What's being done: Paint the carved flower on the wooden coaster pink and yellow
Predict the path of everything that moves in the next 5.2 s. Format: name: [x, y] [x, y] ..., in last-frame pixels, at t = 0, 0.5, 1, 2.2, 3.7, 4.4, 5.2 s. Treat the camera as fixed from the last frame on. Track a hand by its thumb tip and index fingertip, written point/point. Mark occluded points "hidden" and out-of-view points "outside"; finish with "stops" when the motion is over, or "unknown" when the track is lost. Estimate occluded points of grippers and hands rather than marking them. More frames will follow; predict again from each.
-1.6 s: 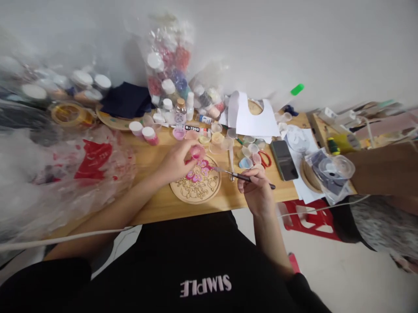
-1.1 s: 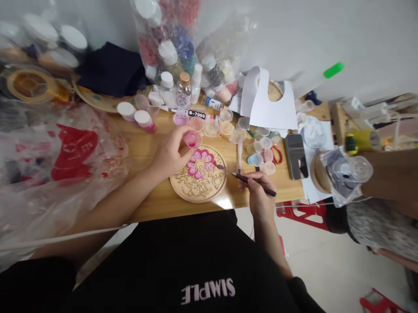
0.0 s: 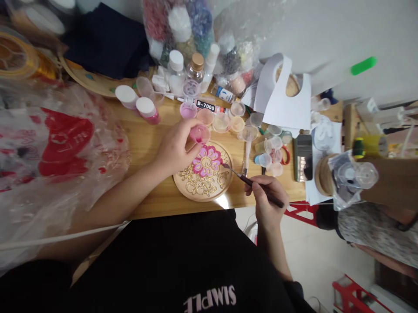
small clear cup of pink paint: [199, 134] [200, 135] [199, 134] [199, 135] [201, 135] [199, 134] [192, 126]
palette knife with dark handle: [252, 184] [251, 187] [249, 188] [252, 185] [252, 184] [255, 182] [261, 184]
left hand: [197, 142]/[202, 126] [197, 143]/[203, 127] [197, 142]/[203, 128] [197, 142]/[202, 127] [197, 143]/[203, 128] [197, 141]/[201, 126] [197, 135]/[196, 120]
right hand: [253, 182]/[251, 183] [247, 186]/[246, 184] [245, 189]/[242, 187] [248, 184]/[247, 183] [249, 183]/[248, 183] [256, 179]/[253, 181] [271, 185]/[264, 184]

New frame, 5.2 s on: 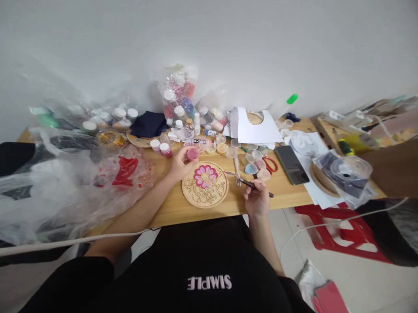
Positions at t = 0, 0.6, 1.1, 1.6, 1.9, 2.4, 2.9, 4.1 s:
small clear cup of pink paint: [193, 154] [203, 151] stops
palette knife with dark handle: [249, 183] [245, 180] [249, 176] [241, 182] stops
left hand: [197, 159]/[195, 150] [209, 157]/[206, 148] [205, 160]/[203, 151] stops
right hand: [255, 182]/[252, 184] [250, 178]/[248, 181] [256, 171]/[251, 175] [242, 177]/[236, 182] stops

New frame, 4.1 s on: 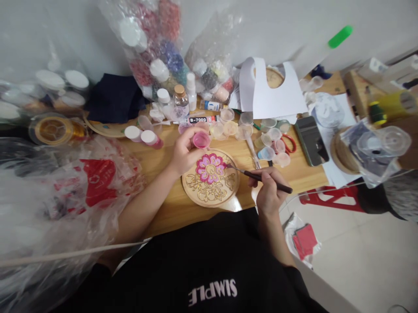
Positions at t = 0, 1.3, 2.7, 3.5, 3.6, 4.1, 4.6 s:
small clear cup of pink paint: [201, 140] [202, 140] [202, 141] [211, 130] [216, 129] hidden hidden
palette knife with dark handle: [259, 177] [259, 179] [270, 180] [293, 144] hidden hidden hidden
left hand: [208, 150]/[206, 137] [207, 151]/[206, 137] [208, 152]/[206, 139] [209, 139]/[222, 123] [213, 134]/[236, 113] unknown
right hand: [262, 171]/[251, 175] [262, 174]/[252, 178] [278, 174]/[268, 178] [283, 154]/[271, 152] unknown

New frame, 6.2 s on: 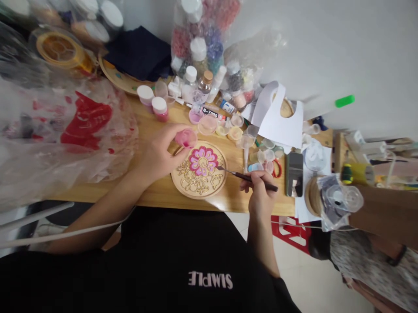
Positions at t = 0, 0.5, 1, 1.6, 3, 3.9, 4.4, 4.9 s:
small clear cup of pink paint: [186, 138] [186, 139] [187, 140] [187, 140] [187, 140] [188, 141] [188, 142] [190, 146]
palette knife with dark handle: [247, 178] [247, 179] [246, 179] [248, 178] [247, 178] [247, 178] [247, 177] [264, 173]
left hand: [187, 145]/[191, 132] [187, 145]/[192, 131] [189, 147]/[192, 132] [188, 148]/[193, 134] [189, 148]/[194, 133] [190, 148]/[194, 133] [190, 148]/[194, 134] [189, 149]/[196, 139]
right hand: [252, 171]/[248, 179] [251, 171]/[245, 180] [250, 172]/[245, 179] [252, 170]/[247, 178] [252, 170]/[246, 178] [251, 170]/[246, 178] [252, 170]/[247, 178] [280, 167]/[271, 176]

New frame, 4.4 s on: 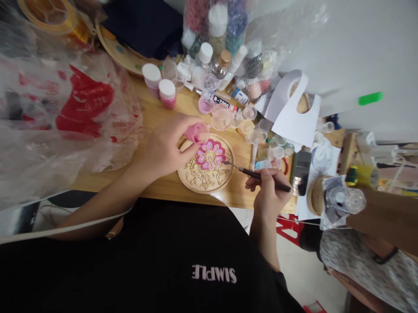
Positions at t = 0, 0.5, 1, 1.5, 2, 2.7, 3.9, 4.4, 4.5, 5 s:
small clear cup of pink paint: [197, 134] [199, 138] [206, 147] [204, 146] [205, 145] [200, 140] [203, 142] stops
palette knife with dark handle: [257, 176] [277, 173] [244, 161] [239, 155] [249, 162] [253, 177] stops
left hand: [199, 141]/[205, 126] [198, 141]/[206, 132] [206, 144]/[214, 140] [203, 145]/[215, 139] [205, 145]/[210, 140] [200, 144]/[205, 134] [201, 146]/[209, 136] stops
right hand: [263, 168]/[256, 176] [296, 168]/[284, 177] [245, 154]/[239, 164] [245, 150]/[240, 158] [262, 156]/[255, 163] [262, 172]/[256, 178] [260, 175]/[254, 184] stops

